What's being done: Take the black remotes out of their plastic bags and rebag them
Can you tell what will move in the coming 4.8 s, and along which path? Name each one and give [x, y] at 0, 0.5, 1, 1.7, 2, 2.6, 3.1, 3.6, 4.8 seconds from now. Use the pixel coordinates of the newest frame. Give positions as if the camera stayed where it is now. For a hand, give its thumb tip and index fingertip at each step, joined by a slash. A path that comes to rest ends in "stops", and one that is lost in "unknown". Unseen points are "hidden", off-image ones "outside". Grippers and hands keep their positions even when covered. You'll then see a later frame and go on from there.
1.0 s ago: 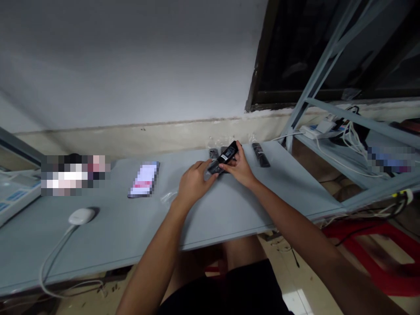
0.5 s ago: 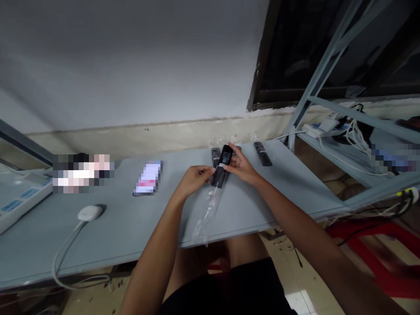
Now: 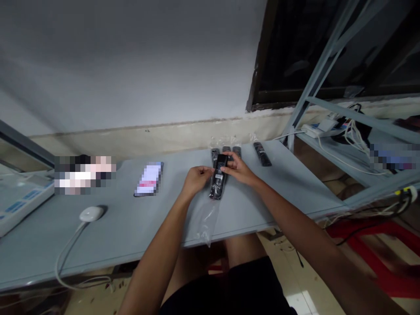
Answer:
black remote: [219, 177] [214, 206] [214, 207] [221, 200] [221, 197] [221, 195] stops
clear plastic bag: [210, 208] [215, 200] [215, 201] [221, 194] [221, 192] stops
right hand: [221, 170]/[221, 157] [221, 168]/[222, 174] [220, 170]/[220, 171] [220, 168]/[224, 171] [221, 164]/[222, 168] [221, 169]/[222, 170] [222, 167]/[220, 169] [221, 170]/[218, 168] [222, 176]/[217, 165]

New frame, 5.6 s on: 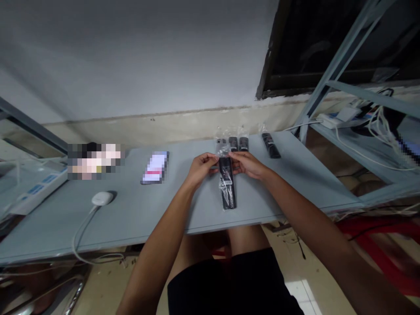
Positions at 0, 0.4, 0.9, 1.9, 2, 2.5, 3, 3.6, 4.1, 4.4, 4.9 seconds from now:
black remote: [227, 183] [227, 182] [228, 181] [226, 184] [228, 185] [258, 149] [258, 147] stops
clear plastic bag: [226, 178] [227, 176] [227, 177] [226, 182] [228, 183] [258, 147] [258, 145] stops
black remote: [244, 144] [244, 144] [244, 144] [244, 144] [244, 144] [244, 144] [244, 144] [228, 154] [212, 144] [209, 150] [217, 164]
clear plastic bag: [244, 142] [244, 142] [244, 142] [244, 142] [244, 142] [244, 142] [244, 142] [230, 150] [217, 145] [209, 150] [205, 157]
left hand: [222, 158]/[218, 161] [221, 156]/[218, 159] [223, 159]/[221, 157] [229, 172]/[222, 161] [229, 173]/[223, 161] [219, 160]/[219, 156] [218, 161]/[219, 158] [224, 157]/[226, 161] [202, 146]/[197, 138] [191, 141]/[188, 136] [185, 139]/[177, 134]
right hand: [227, 155]/[227, 161] [227, 157]/[225, 158] [227, 159]/[224, 155] [224, 165]/[225, 161] [224, 167]/[225, 161] [253, 138]/[251, 133] [244, 155]/[240, 146] [228, 169]/[221, 165] [237, 144]/[240, 145] [232, 154]/[227, 159] [230, 172]/[223, 169]

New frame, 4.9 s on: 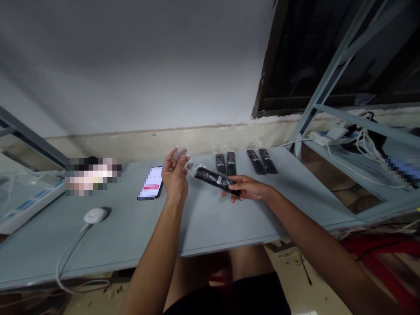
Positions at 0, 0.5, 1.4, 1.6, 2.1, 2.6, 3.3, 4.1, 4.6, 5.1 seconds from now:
black remote: [217, 180] [229, 182] [254, 164] [245, 165] [230, 165] [229, 175] [213, 171] [223, 174] stops
clear plastic bag: [205, 174] [192, 172] [217, 185] [218, 186] [215, 199] stops
left hand: [185, 155]/[178, 149] [226, 189]/[227, 170] [215, 190]/[219, 179] [218, 190]/[222, 181] [230, 189]/[232, 177] [222, 181]/[230, 172] [204, 176]/[209, 166] stops
right hand: [228, 187]/[222, 183] [232, 186]/[225, 181] [255, 153]/[255, 157] [242, 165]/[243, 161] [233, 173]/[236, 168] [230, 180]/[228, 172] [237, 171]/[237, 171] [236, 177]/[235, 160] stops

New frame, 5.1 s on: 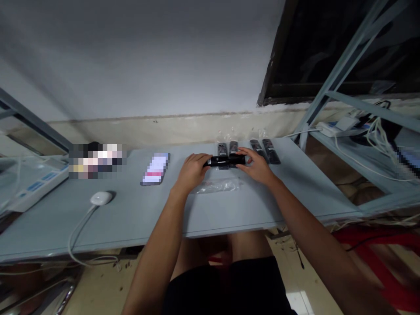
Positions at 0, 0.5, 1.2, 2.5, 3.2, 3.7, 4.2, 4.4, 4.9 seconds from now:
black remote: [226, 160] [229, 163] [232, 167] [236, 156] [232, 164] [229, 174] [221, 211] stops
clear plastic bag: [215, 186] [215, 186] [215, 186] [212, 179] [211, 200] [220, 213] [220, 206] stops
left hand: [208, 166]/[213, 157] [211, 167]/[218, 157] [225, 173]/[232, 163] [225, 177]/[224, 162] [225, 167]/[226, 166] [223, 172]/[224, 174] [223, 167]/[224, 169] [223, 166]/[222, 168] [226, 168]/[222, 165]
right hand: [238, 165]/[236, 149] [241, 155]/[237, 159] [235, 164]/[237, 167] [231, 161]/[255, 138] [233, 165]/[242, 141] [231, 170]/[232, 151] [228, 172]/[231, 180] [230, 167]/[229, 173] [230, 174]/[227, 173]

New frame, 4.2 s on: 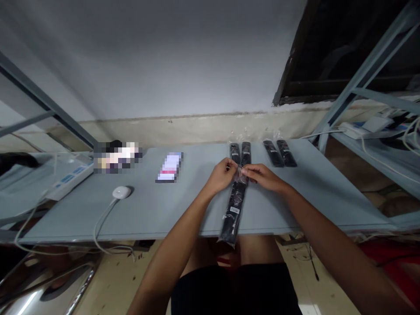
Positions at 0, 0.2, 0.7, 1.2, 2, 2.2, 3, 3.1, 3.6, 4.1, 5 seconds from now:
black remote: [233, 212] [234, 211] [233, 211] [234, 210] [243, 202] [244, 196] [243, 193] [243, 192] [258, 174] [262, 157] [262, 153]
clear plastic bag: [234, 207] [235, 205] [234, 206] [235, 205] [242, 196] [243, 190] [243, 191] [243, 189] [257, 171] [262, 155] [261, 151]
black remote in plastic bag: [246, 153] [246, 153] [246, 153] [246, 153] [246, 153] [246, 153] [246, 153] [246, 153] [246, 153] [246, 153] [238, 163]
left hand: [236, 167]/[237, 169] [236, 166]/[235, 168] [239, 169]/[235, 165] [241, 171]/[237, 163] [242, 168]/[235, 170] [243, 170]/[237, 171] [244, 172]/[238, 169] [244, 175]/[238, 168] [238, 169]/[236, 165] [235, 166]/[234, 167] [237, 162]/[235, 163]
right hand: [242, 172]/[244, 181] [243, 168]/[242, 173] [243, 174]/[240, 174] [243, 170]/[240, 167] [243, 171]/[240, 174] [245, 167]/[240, 168] [247, 166]/[244, 167] [245, 168]/[244, 167] [252, 162]/[250, 151] [255, 146]/[254, 145] [244, 170]/[232, 156]

